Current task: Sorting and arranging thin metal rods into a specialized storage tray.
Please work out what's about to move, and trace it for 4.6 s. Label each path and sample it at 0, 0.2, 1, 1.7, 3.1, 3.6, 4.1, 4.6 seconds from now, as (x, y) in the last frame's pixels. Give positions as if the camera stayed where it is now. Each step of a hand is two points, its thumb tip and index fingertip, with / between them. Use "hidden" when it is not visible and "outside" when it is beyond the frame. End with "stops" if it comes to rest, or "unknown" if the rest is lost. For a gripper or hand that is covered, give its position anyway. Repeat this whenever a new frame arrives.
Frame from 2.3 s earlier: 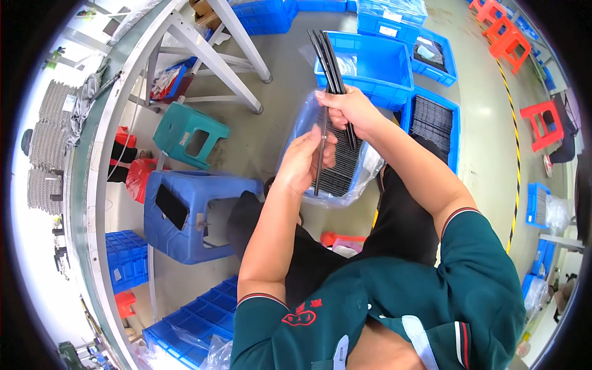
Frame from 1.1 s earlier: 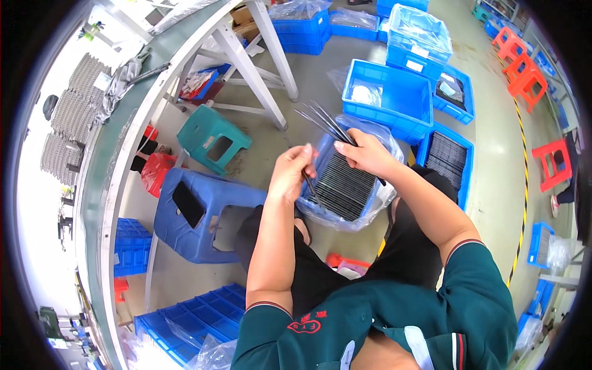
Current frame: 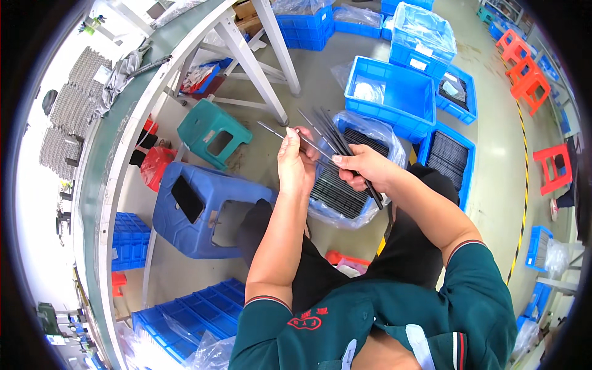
bundle of thin black metal rods: (348, 155) (348, 154) (377, 101) (352, 118) (356, 119) (369, 105) stops
thin black metal rod: (294, 143) (296, 145) (342, 187) (339, 174) (341, 174) (340, 173) (340, 176) (335, 175)
small silver ring gauge: (298, 131) (310, 134) (355, 144) (341, 144) (343, 148) (353, 142) stops
left hand: (292, 129)/(306, 133) (306, 132)/(315, 135) (349, 152)/(351, 167) (329, 140)/(345, 157) (334, 139)/(348, 155) (349, 156)/(356, 160) (352, 160)/(355, 163) (351, 165)/(351, 172)
right hand: (334, 159)/(343, 164) (333, 155)/(340, 161) (363, 96)/(368, 107) (336, 124)/(344, 133) (338, 118)/(345, 124) (355, 100)/(361, 113) (354, 99)/(358, 114) (357, 100)/(363, 113)

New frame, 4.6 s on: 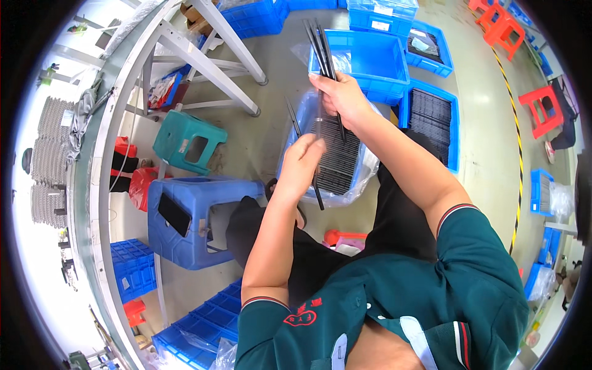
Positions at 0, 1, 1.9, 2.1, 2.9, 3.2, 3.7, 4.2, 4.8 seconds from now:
bundle of thin black metal rods: (329, 76) (325, 77) (324, 82) (318, 82) (335, 54) (311, 74) (325, 61) (329, 57) (335, 45)
thin black metal rod: (307, 157) (326, 165) (325, 159) (325, 155) (332, 171) (316, 162) (326, 156) (328, 151) (317, 154)
thin black metal rod: hidden hidden hidden hidden hidden (306, 132) (323, 124) (322, 119) (328, 119)
small silver ring gauge: (319, 119) (322, 132) (317, 134) (315, 134) (308, 133) (305, 133) (324, 126) (322, 118) (328, 123)
left hand: (322, 144)/(324, 150) (314, 126)/(325, 143) (308, 124)/(323, 135) (309, 121)/(322, 132) (317, 136)/(328, 152) (294, 123)/(311, 141) (322, 126)/(331, 139) (313, 120)/(338, 126) (327, 136)/(340, 135)
right hand: (313, 75)/(323, 86) (309, 76)/(320, 88) (308, 82)/(317, 92) (306, 76)/(308, 87) (322, 46)/(319, 58) (300, 61)/(294, 79) (305, 62)/(313, 73) (313, 55)/(315, 70) (320, 42)/(320, 62)

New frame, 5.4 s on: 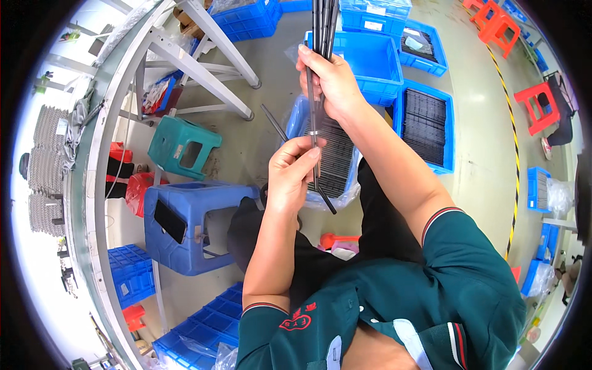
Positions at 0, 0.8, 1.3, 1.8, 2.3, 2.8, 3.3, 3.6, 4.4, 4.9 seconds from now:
bundle of thin black metal rods: (322, 48) (324, 51) (324, 52) (328, 52) (328, 51) (317, 54) (313, 63) (313, 55) (313, 48) (313, 89)
thin black metal rod: (300, 159) (308, 161) (300, 158) (305, 162) (307, 163) (306, 164) (308, 167) (309, 163) (286, 165) (215, 164)
thin black metal rod: (314, 128) (311, 131) (309, 131) (310, 130) (311, 130) (304, 132) (305, 134) (305, 126) (295, 107) (231, 140)
small silver ring gauge: (314, 133) (311, 135) (308, 135) (309, 133) (311, 132) (304, 138) (306, 138) hidden hidden (215, 144)
left hand: (316, 149)/(321, 141) (297, 136)/(321, 143) (309, 144)/(318, 147) (308, 144)/(318, 151) (313, 150)/(326, 146) (287, 132)/(319, 132) (298, 130)/(311, 142) (296, 125)/(311, 142) (287, 127)/(295, 134) (183, 150)/(198, 146)
right hand: (302, 49)/(303, 69) (300, 50)/(307, 69) (298, 53)/(304, 69) (300, 51)/(311, 65) (302, 50)/(310, 66) (299, 54)/(306, 73) (295, 59)/(301, 73) (296, 52)/(302, 69) (295, 56)/(303, 68) (298, 100)/(291, 109)

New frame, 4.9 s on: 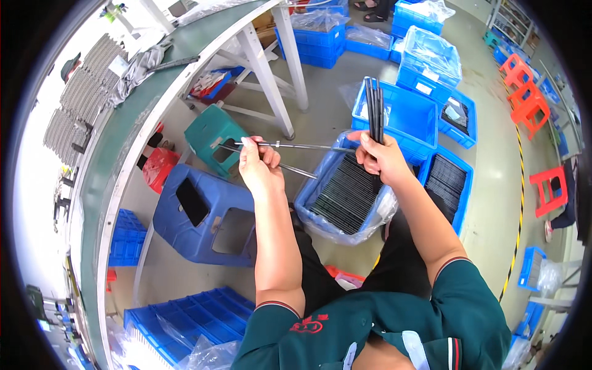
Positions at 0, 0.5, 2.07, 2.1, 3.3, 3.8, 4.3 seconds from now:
bundle of thin black metal rods: (376, 129) (349, 172) (349, 136) (350, 136) (406, 123) (415, 124) (417, 127)
thin black metal rod: (270, 162) (295, 163) (317, 139) (316, 139) (358, 187) (351, 197) (347, 200)
thin black metal rod: (294, 146) (288, 147) (309, 110) (308, 109) (383, 133) stops
small silver ring gauge: (278, 144) (297, 147) hidden hidden (366, 193) (358, 206) (353, 209)
left hand: (246, 137)/(261, 139) (269, 124)/(284, 135) (319, 128)/(334, 133) (320, 130)/(334, 134) (362, 187)/(369, 199) (354, 202)/(360, 214) (349, 206)/(354, 218)
right hand: (363, 134)/(352, 140) (336, 174)/(335, 188) (333, 132)/(340, 148) (334, 132)/(338, 148) (379, 144)/(383, 144) (384, 152)/(377, 146) (388, 157)/(372, 149)

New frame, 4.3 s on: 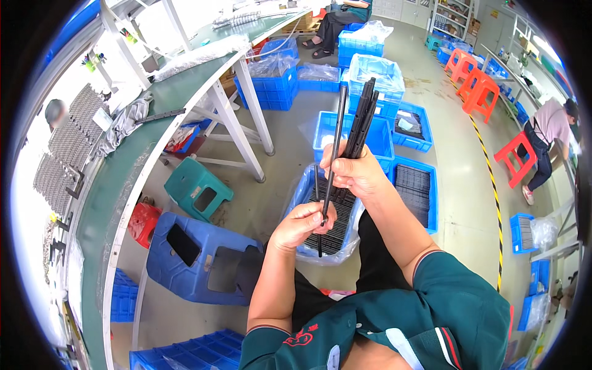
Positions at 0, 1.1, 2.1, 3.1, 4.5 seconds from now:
bundle of thin black metal rods: (356, 137) (306, 104) (157, 96) (317, 179) (328, 159)
thin black metal rod: (318, 211) (298, 197) (266, 198) (278, 191) (325, 209)
thin black metal rod: (335, 153) (298, 136) (161, 102) (162, 108) (162, 108)
left hand: (321, 213)/(328, 225) (305, 195)/(313, 205) (271, 182)/(282, 191) (253, 172)/(268, 169) (319, 173)/(326, 187)
right hand: (339, 164)/(328, 163) (285, 129)/(291, 130) (160, 104)/(169, 91) (309, 189)/(316, 189) (318, 160)/(323, 168)

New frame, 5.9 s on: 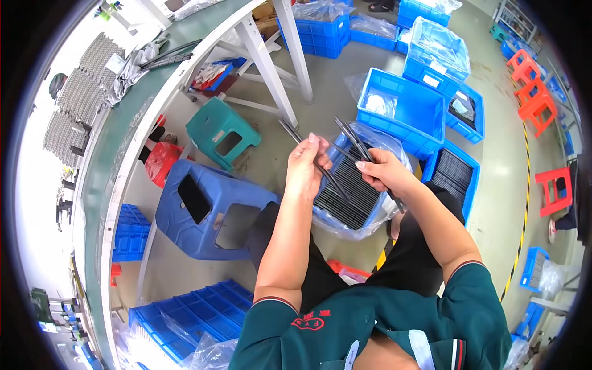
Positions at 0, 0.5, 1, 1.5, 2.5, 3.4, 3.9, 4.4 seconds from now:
bundle of thin black metal rods: (368, 160) (365, 160) (359, 157) (368, 134) (351, 144) (364, 170) (364, 169) (360, 141)
thin black metal rod: (314, 161) (326, 160) (320, 156) (328, 167) (356, 195) (318, 164) (340, 173) (346, 182)
left hand: (313, 135)/(324, 144) (326, 135)/(338, 142) (322, 133)/(332, 145) (327, 138)/(335, 152) (350, 159)/(359, 176) (307, 135)/(321, 140) (333, 141)/(343, 152) (344, 148)/(352, 162)
right hand: (359, 163)/(366, 168) (354, 162)/(361, 167) (346, 159)/(353, 162) (354, 137)/(359, 143) (342, 148)/(348, 155) (348, 166)/(355, 169) (345, 153)/(347, 163) (347, 134)/(349, 143)

